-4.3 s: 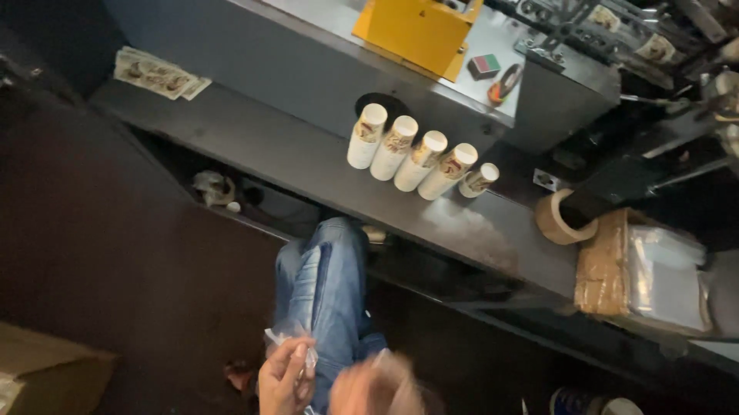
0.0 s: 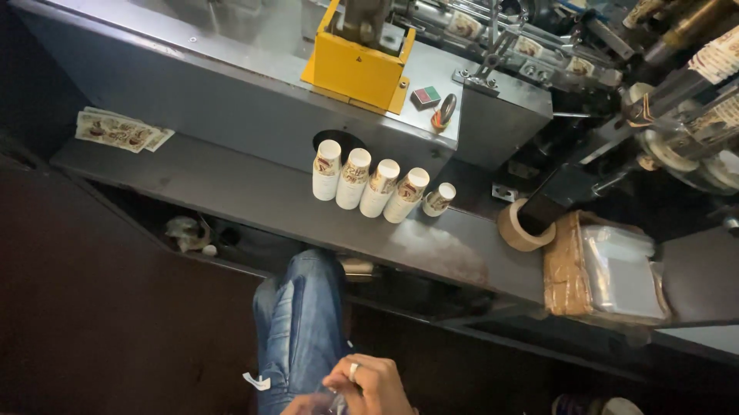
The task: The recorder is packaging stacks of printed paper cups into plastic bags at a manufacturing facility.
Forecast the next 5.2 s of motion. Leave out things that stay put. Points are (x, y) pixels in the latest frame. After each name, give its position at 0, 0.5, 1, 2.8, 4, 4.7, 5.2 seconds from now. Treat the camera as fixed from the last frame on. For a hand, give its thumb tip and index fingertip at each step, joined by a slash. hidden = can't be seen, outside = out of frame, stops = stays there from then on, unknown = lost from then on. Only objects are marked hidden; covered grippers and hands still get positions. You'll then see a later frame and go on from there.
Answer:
clear plastic bag: (328, 402) (321, 402) (303, 389) (285, 414) (298, 406) (352, 336) (397, 278)
right hand: (328, 377)/(336, 384) (326, 384)/(330, 383) (333, 370)/(339, 374) (295, 397)/(292, 392) (309, 377)/(306, 381) unknown

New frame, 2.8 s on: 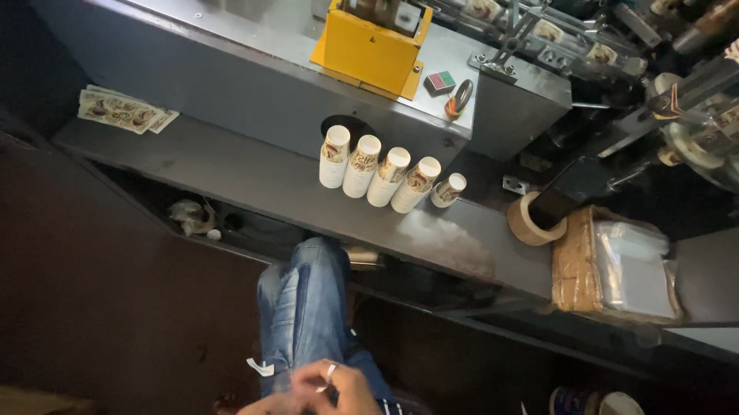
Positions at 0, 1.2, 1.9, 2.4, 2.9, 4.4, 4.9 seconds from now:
clear plastic bag: (289, 401) (302, 394) (358, 327) (406, 270) (404, 289) hidden (282, 392)
stack of printed paper cups: (416, 186) (416, 186) (416, 186) (416, 186) (412, 224) hidden hidden
left hand: (290, 404)/(296, 392) (296, 385)/(302, 373) unknown
right hand: (300, 385)/(297, 381) (314, 367)/(312, 371) unknown

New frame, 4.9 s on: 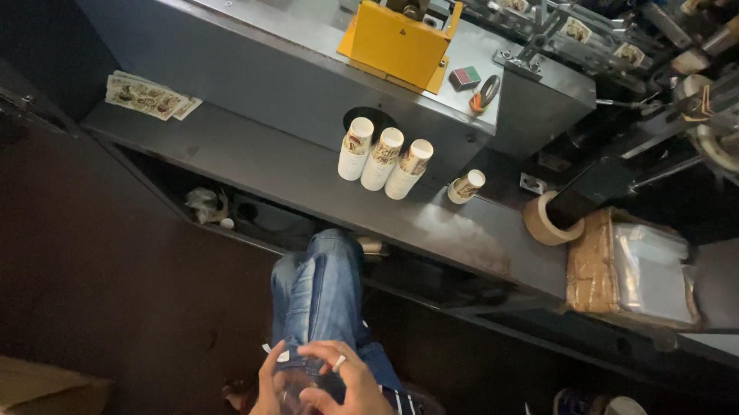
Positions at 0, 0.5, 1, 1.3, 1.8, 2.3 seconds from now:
clear plastic bag: (296, 383) (313, 397) (305, 383) (312, 391) (324, 394) (363, 389)
left hand: (305, 387)/(279, 348) (301, 381)/(301, 386) (273, 369)/(287, 373) (304, 379)/(309, 368) (307, 378)/(305, 387) (362, 370)/(356, 379)
right hand: (303, 386)/(304, 366) (308, 375)/(312, 374) (317, 362)/(312, 368) (318, 359)/(307, 356) (337, 364)/(343, 383) (382, 387)/(385, 378)

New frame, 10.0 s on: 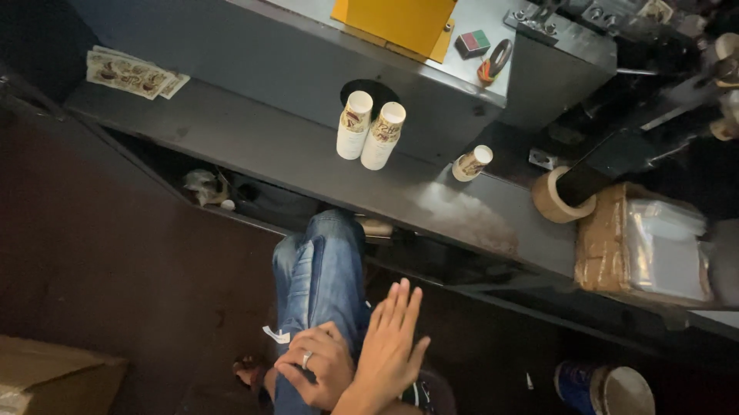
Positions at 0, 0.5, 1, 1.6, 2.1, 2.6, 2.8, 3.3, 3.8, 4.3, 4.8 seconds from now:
long stack of printed paper cups: hidden hidden outside outside (644, 190) (287, 350) (365, 310) (404, 300) (459, 220) (414, 152) (404, 149)
left hand: (424, 337)/(411, 286) (421, 373)/(426, 330) (427, 374)/(435, 360) (390, 322)/(392, 314) (381, 309)/(383, 304) (261, 285)/(279, 238) (269, 282)/(286, 261) (377, 349)/(386, 293) (366, 319)/(373, 283) (357, 307)/(368, 276) (358, 306)/(370, 276)
right hand: (278, 369)/(283, 364) (277, 369)/(282, 366) (426, 311)/(426, 295) outside unknown

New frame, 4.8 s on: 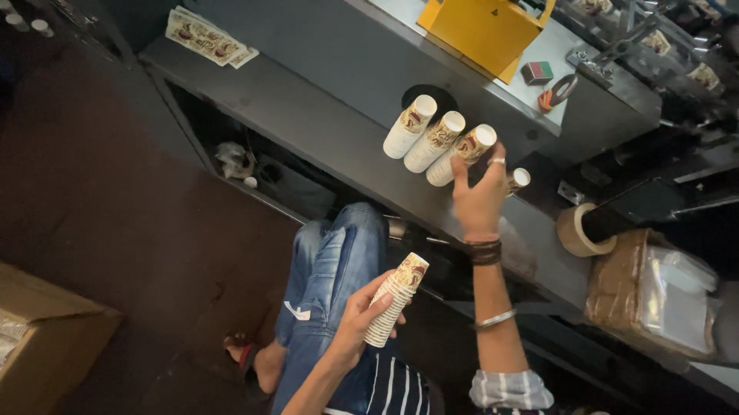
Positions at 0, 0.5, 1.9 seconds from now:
small bunch of printed paper cups: hidden (517, 142) (481, 139)
right hand: (452, 159)/(489, 138) (491, 162)/(521, 139) (466, 148)/(501, 119)

